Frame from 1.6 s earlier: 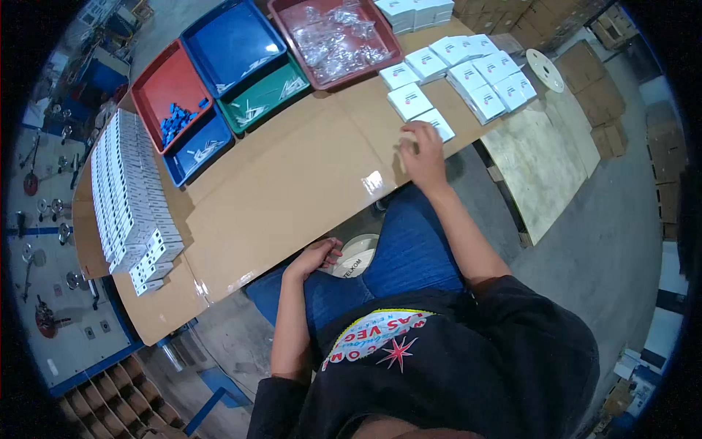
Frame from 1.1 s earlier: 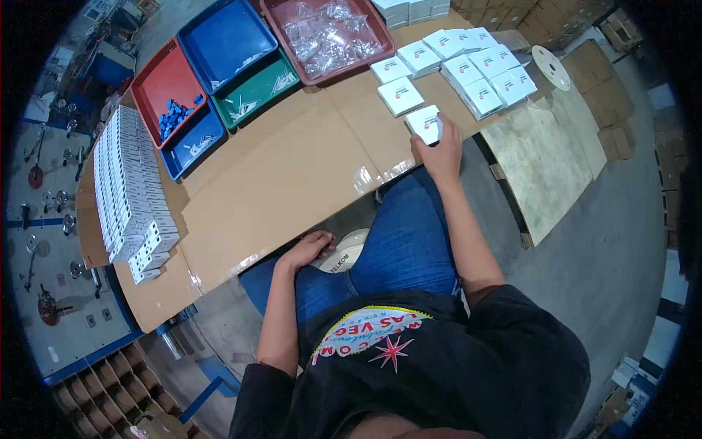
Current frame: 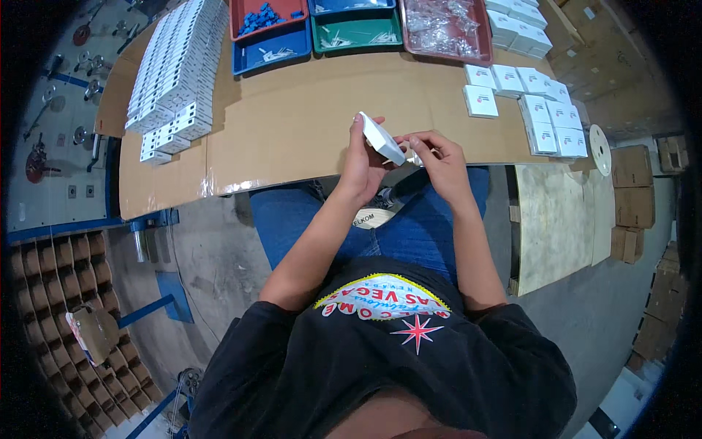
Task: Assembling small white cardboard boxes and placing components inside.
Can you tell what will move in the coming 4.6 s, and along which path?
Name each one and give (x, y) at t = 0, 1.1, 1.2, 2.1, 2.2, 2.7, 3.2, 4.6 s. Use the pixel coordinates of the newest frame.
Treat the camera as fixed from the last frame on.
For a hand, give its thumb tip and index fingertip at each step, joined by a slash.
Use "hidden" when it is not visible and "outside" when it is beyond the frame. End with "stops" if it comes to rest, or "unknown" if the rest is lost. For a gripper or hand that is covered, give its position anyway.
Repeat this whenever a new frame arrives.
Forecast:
small white box with logo: (381, 138) (373, 142) (372, 142) (369, 153) (371, 153) (368, 157) (366, 161) (365, 166)
left hand: (354, 117)/(384, 119) (328, 136)/(391, 109) (332, 137)/(390, 109) (347, 128)/(393, 135) (346, 127)/(394, 136) (342, 128)/(390, 143) (334, 124)/(382, 129) (336, 124)/(389, 133)
right hand: (411, 141)/(404, 139) (395, 131)/(381, 137) (397, 130)/(381, 138) (364, 131)/(373, 138) (363, 133)/(371, 139) (359, 136)/(367, 141) (363, 117)/(365, 134) (360, 127)/(365, 137)

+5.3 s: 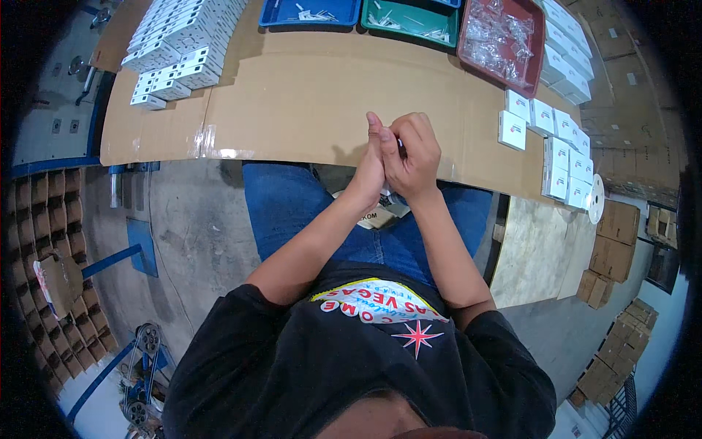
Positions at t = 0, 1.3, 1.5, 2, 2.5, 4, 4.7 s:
small white box with logo: (393, 165) (378, 156) (385, 152) (388, 144) (387, 153) (389, 134) (389, 128)
left hand: (365, 116)/(407, 133) (346, 115)/(393, 120) (342, 111)/(398, 115) (357, 112)/(399, 108) (340, 102)/(404, 117) (378, 123)/(396, 105) (375, 127)/(398, 107)
right hand: (379, 129)/(391, 139) (358, 131)/(372, 134) (400, 103)/(396, 107) (407, 124)/(407, 113) (401, 183)/(397, 121) (393, 126)/(405, 110) (383, 137)/(397, 106)

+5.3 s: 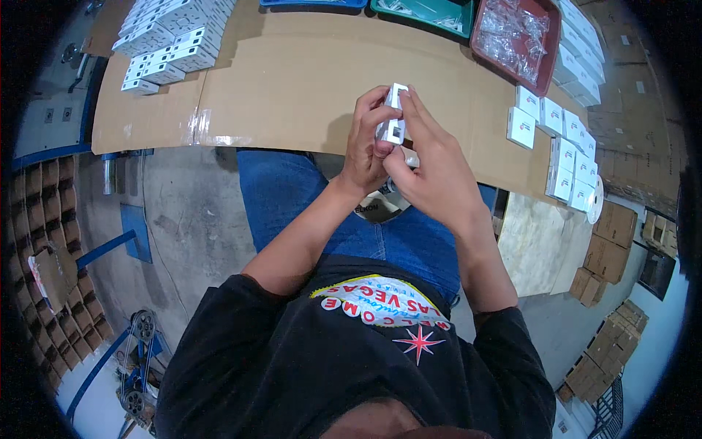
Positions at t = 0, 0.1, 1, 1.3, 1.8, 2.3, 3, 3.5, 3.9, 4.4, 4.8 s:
small white box with logo: (393, 116) (393, 116) (391, 122) (393, 117) (388, 124) (397, 121) (388, 121) (388, 130) (390, 136) (380, 129) (399, 119)
left hand: (390, 146)/(398, 107) (390, 147)/(399, 107) (408, 151)/(397, 118) (408, 141)/(397, 110) (361, 123)/(367, 88) (353, 104)/(404, 88) (362, 128)/(392, 83) (365, 139)/(397, 98) (367, 141)/(395, 105) (356, 128)/(386, 92) (378, 119)/(400, 92)
right hand: (393, 151)/(409, 93) (393, 150)/(409, 94) (386, 153)/(403, 98) (386, 144)/(401, 93) (399, 132)/(423, 98) (390, 166)/(415, 86) (380, 157)/(400, 103) (373, 161)/(394, 95) (370, 161)/(390, 103) (392, 136)/(394, 97) (404, 120)/(411, 94)

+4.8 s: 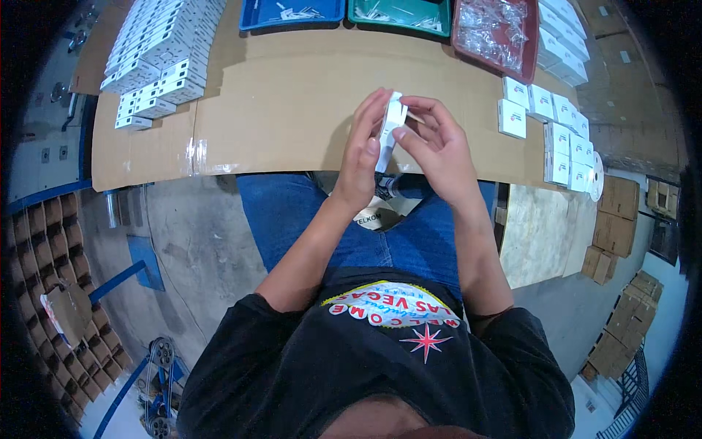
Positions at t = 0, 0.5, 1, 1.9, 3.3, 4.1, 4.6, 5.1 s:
left hand: (369, 134)/(388, 102) (377, 135)/(391, 106) (379, 152)/(385, 104) (356, 110)/(394, 110) (381, 132)/(390, 100) (399, 163)/(403, 100) (399, 151)/(393, 102) (376, 144)/(370, 103)
right hand: (395, 130)/(400, 103) (395, 149)/(398, 113) (383, 154)/(398, 102) (394, 148)/(394, 130) (393, 145)/(392, 118) (411, 147)/(403, 112) (398, 152)/(394, 116) (380, 158)/(379, 124)

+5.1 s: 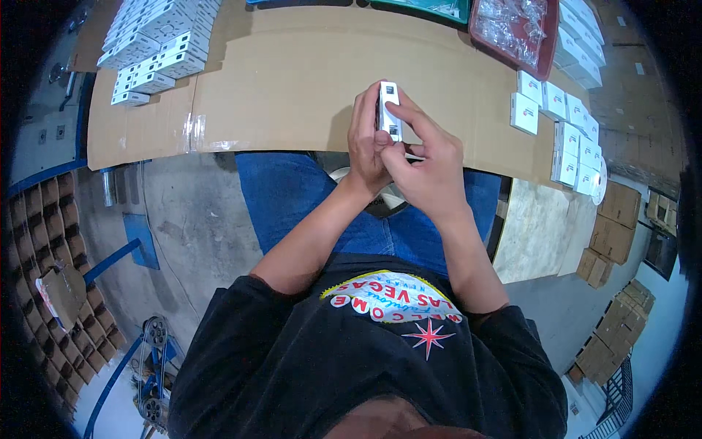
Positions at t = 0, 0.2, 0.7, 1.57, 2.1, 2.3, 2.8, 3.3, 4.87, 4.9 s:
left hand: (387, 128)/(381, 85) (388, 130)/(382, 84) (343, 92)/(376, 82) (377, 102)/(382, 77) (380, 105)/(384, 79) (382, 108)/(386, 81) (370, 103)/(392, 83) (391, 123)/(396, 83) (374, 100)/(390, 88) (374, 100)/(388, 86)
right hand: (389, 142)/(391, 107) (388, 139)/(391, 106) (397, 151)/(394, 110) (386, 153)/(391, 94) (388, 155)/(393, 94) (388, 155)/(393, 96) (392, 131)/(397, 93) (398, 134)/(398, 99) (388, 160)/(395, 98) (387, 162)/(391, 97)

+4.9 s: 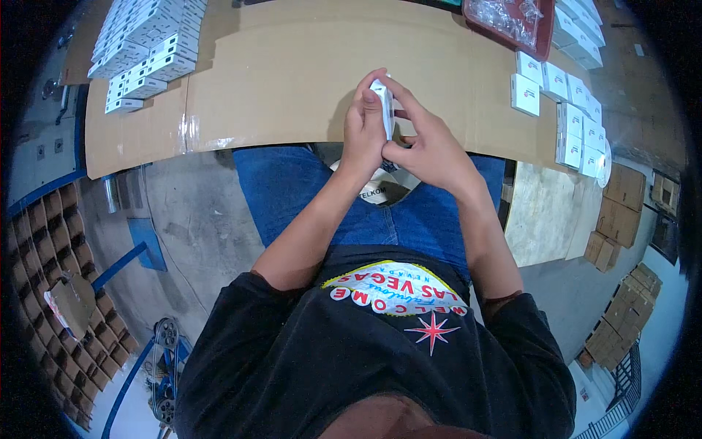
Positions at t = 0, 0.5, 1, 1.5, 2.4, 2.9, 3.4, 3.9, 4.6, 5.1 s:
small white box with logo: (383, 108) (391, 118) (392, 119) (393, 131) (403, 132) (405, 138) hidden hidden (402, 131) (402, 131)
left hand: (368, 87)/(382, 72) (355, 76)/(393, 78) (352, 75)/(402, 89) (369, 81)/(417, 104) (357, 112)/(428, 105) (384, 127)/(429, 103) (380, 111)/(437, 121) (372, 110)/(427, 132) (334, 91)/(421, 94) (345, 71)/(410, 96)
right hand: (385, 149)/(385, 83) (393, 152)/(395, 84) (413, 111)/(420, 92) (403, 92)/(402, 97) (378, 129)/(406, 127) (378, 137)/(408, 140) (380, 139)/(399, 144) (376, 137)/(395, 143) (392, 141)/(403, 123) (395, 172)/(390, 108)

